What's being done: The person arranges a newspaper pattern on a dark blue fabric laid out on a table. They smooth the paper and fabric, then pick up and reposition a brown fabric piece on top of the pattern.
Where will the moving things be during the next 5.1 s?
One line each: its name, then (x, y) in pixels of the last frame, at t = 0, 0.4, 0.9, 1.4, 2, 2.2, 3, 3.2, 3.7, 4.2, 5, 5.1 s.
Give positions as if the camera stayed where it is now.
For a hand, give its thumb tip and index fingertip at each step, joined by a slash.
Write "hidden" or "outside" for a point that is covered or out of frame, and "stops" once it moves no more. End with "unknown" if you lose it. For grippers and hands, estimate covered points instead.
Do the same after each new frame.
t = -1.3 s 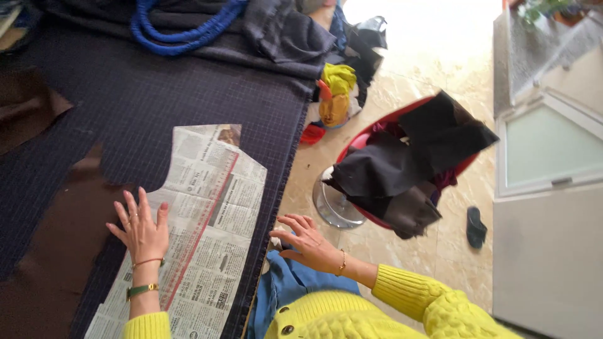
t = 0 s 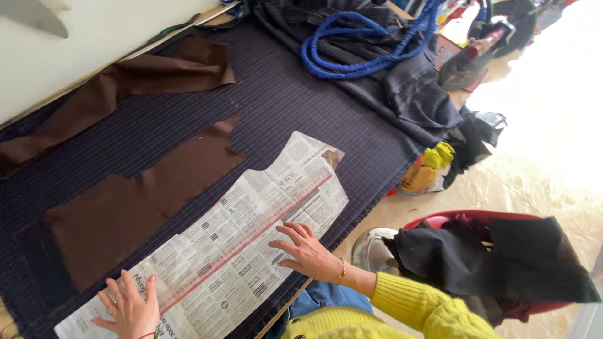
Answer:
brown fabric panel with wide black band: (137, 205) (137, 205) (137, 205) (137, 205) (137, 205) (144, 201) (152, 198) (146, 201) (145, 202) (149, 198) (143, 201) (143, 201)
left hand: (150, 275)/(122, 273) (157, 301)/(127, 300) (173, 311)/(137, 309) (155, 293)/(118, 293) (139, 225)/(112, 218) (142, 206)/(117, 197) (105, 205)/(69, 204) (79, 222)/(42, 225) (126, 256)/(100, 255) (131, 265)/(107, 263) (219, 266)/(193, 246) (239, 270)/(215, 246)
right hand: (280, 265)/(270, 245) (259, 277)/(245, 260) (238, 298)/(222, 288) (236, 280)/(221, 270) (222, 233)/(204, 219) (213, 192)/(204, 174) (237, 150)/(233, 135) (234, 163)/(230, 146) (220, 186)/(212, 171) (222, 188)/(214, 170) (291, 200)/(286, 178) (302, 202)/(299, 180)

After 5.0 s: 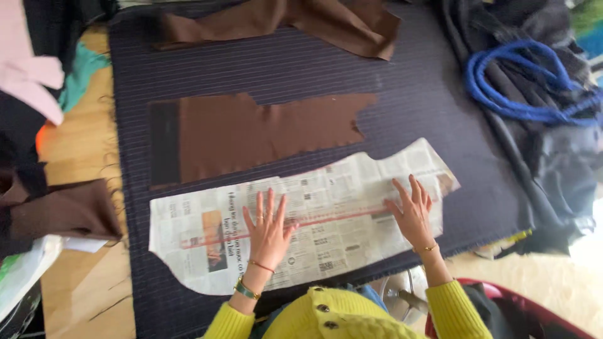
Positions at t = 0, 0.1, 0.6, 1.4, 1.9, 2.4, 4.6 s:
left hand: (296, 226)/(285, 196) (310, 239)/(303, 207) (350, 283)/(352, 248) (436, 241)/(435, 209) (461, 180)/(458, 152) (459, 179)/(458, 148) unknown
right hand: (386, 203)/(394, 181) (396, 211)/(405, 190) (434, 254)/(446, 238) (503, 209)/(524, 192) (539, 81)/(556, 61) (548, 29)/(570, 23) outside

